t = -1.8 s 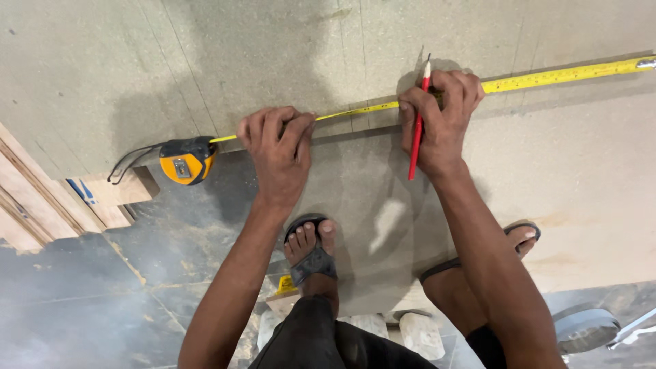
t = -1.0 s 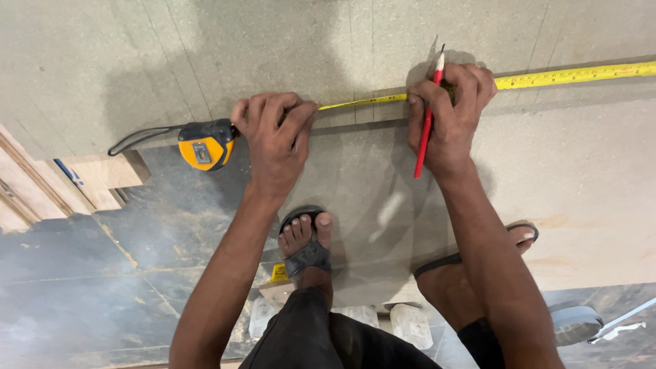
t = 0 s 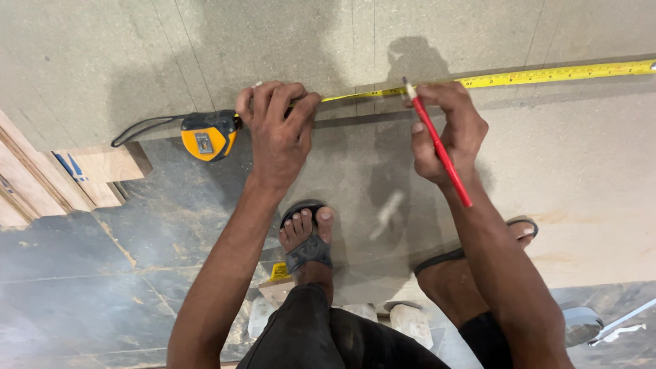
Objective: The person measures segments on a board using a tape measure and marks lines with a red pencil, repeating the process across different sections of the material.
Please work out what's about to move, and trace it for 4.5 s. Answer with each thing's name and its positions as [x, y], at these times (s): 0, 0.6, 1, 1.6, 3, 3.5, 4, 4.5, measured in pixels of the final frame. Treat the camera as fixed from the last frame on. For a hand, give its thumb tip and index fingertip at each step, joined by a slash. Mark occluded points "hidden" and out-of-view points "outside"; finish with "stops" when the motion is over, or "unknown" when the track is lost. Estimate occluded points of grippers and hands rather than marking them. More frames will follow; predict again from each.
red pencil: [438, 144] [450, 122] [446, 122] [444, 123] [444, 122] [444, 122] [443, 121] [438, 130]
right hand: [419, 119]/[416, 98] [400, 107]/[398, 99] [399, 107]/[396, 99] [398, 106]/[396, 99] [397, 105]/[395, 98] [397, 107]/[395, 100] [398, 107]/[396, 100] [422, 97]/[417, 87]

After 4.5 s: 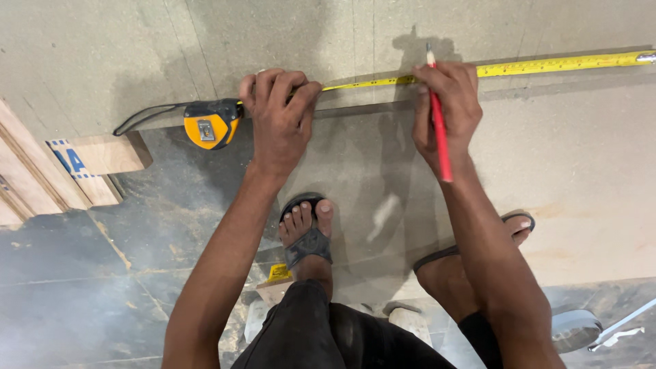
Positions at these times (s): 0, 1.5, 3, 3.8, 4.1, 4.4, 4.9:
yellow and black tape measure: [212, 124] [170, 5] outside outside outside stops
red pencil: [438, 115] outside outside outside outside outside outside
left hand: [316, 97]/[319, 90] outside outside outside outside outside outside
right hand: [421, 84]/[416, 72] outside outside outside outside outside outside

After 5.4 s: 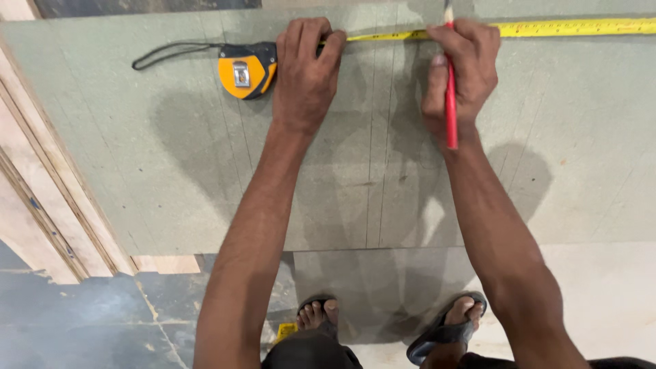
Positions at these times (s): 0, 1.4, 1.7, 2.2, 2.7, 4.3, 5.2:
yellow and black tape measure: [246, 71] [245, 71] [245, 72] [245, 72] [244, 72] [244, 73] [240, 93]
red pencil: [451, 74] [467, 59] [466, 59] [467, 60] [468, 61] [482, 58] [467, 207]
left hand: [340, 45]/[341, 36] [338, 46]/[340, 36] [339, 44]/[341, 37] [338, 45]/[341, 37] [338, 44]/[340, 36] [337, 45]/[339, 37] [311, 87]/[319, 80]
right hand: [434, 58]/[434, 33] [418, 51]/[416, 43] [418, 51]/[415, 43] [419, 52]/[414, 44] [420, 53]/[415, 45] [429, 56]/[423, 57] [422, 197]/[414, 195]

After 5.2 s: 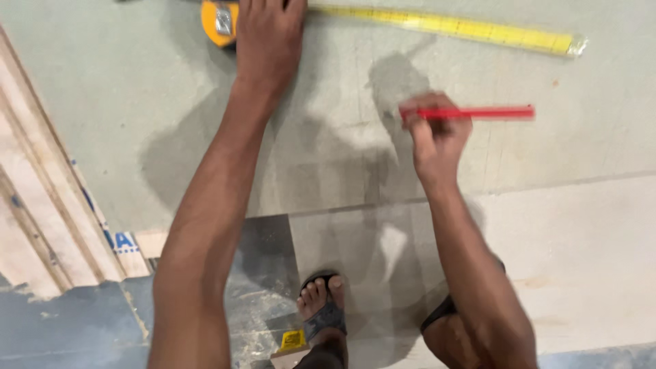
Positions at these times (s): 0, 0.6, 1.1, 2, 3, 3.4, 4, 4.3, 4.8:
yellow and black tape measure: [220, 23] [215, 155] [243, 197] [310, 167] stops
red pencil: [461, 113] [433, 239] [430, 244] [389, 167] stops
left hand: [291, 17]/[298, 5] [235, 156]/[231, 152] [263, 190]/[246, 174] [325, 172]/[305, 147] [324, 172]/[306, 146] [320, 173]/[311, 146] [315, 176]/[312, 145] stops
right hand: [413, 113]/[405, 112] [417, 211]/[410, 201] [415, 217]/[407, 207] [381, 156]/[388, 134] stops

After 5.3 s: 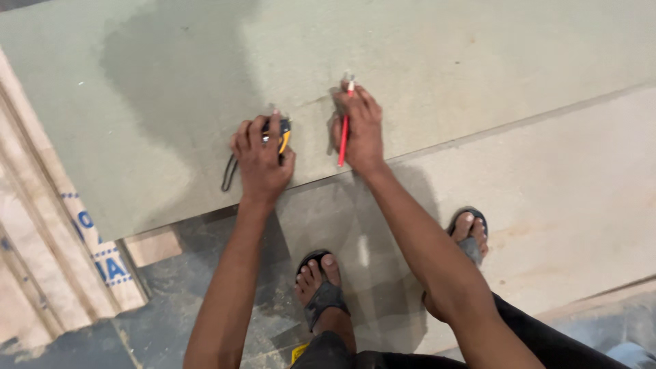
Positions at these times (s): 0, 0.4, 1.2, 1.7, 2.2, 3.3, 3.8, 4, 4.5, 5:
yellow and black tape measure: [280, 133] [280, 134] [279, 136] [278, 135] [280, 132] [201, 228] [54, 248] [62, 244] [70, 242] [67, 245]
red pencil: [345, 123] [345, 122] [345, 123] [344, 124] [344, 122] [277, 215] [310, 184] [318, 180] [341, 167] [343, 166]
left hand: [285, 149]/[276, 114] [284, 150]/[276, 114] [285, 149]/[275, 113] [287, 149]/[274, 114] [285, 151]/[272, 113] [221, 234]/[201, 212] [87, 241]/[65, 227] [91, 239]/[72, 225] [100, 241]/[77, 226] [154, 211]/[151, 208]
right hand: [339, 119]/[337, 93] [338, 117]/[337, 91] [337, 119]/[335, 93] [337, 119]/[332, 96] [336, 120]/[333, 96] [253, 211]/[247, 206] [297, 170]/[290, 169] [310, 165]/[303, 166] [331, 153]/[329, 156] [334, 151]/[331, 155]

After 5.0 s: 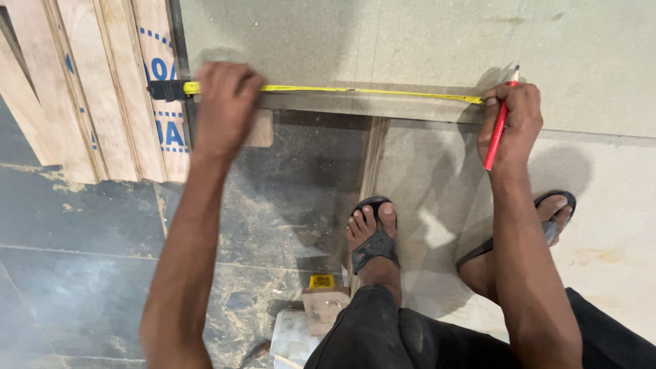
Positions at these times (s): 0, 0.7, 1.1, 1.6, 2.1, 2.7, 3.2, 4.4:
yellow and black tape measure: [169, 90] [190, 82] stops
red pencil: [501, 120] [447, 109] [412, 102] [428, 99] [437, 95] [439, 97] [439, 100] [424, 133]
left hand: [258, 88]/[261, 84] [329, 85]/[327, 80] [331, 86]/[328, 78] [341, 85]/[339, 76] [342, 86]/[340, 76] [345, 86]/[344, 76] stops
right hand: [497, 97]/[494, 100] [435, 95]/[437, 84] [401, 90]/[401, 85] [422, 89]/[419, 82] [434, 91]/[429, 82] [436, 92]/[430, 81] [433, 87]/[431, 81] [406, 105]/[395, 90]

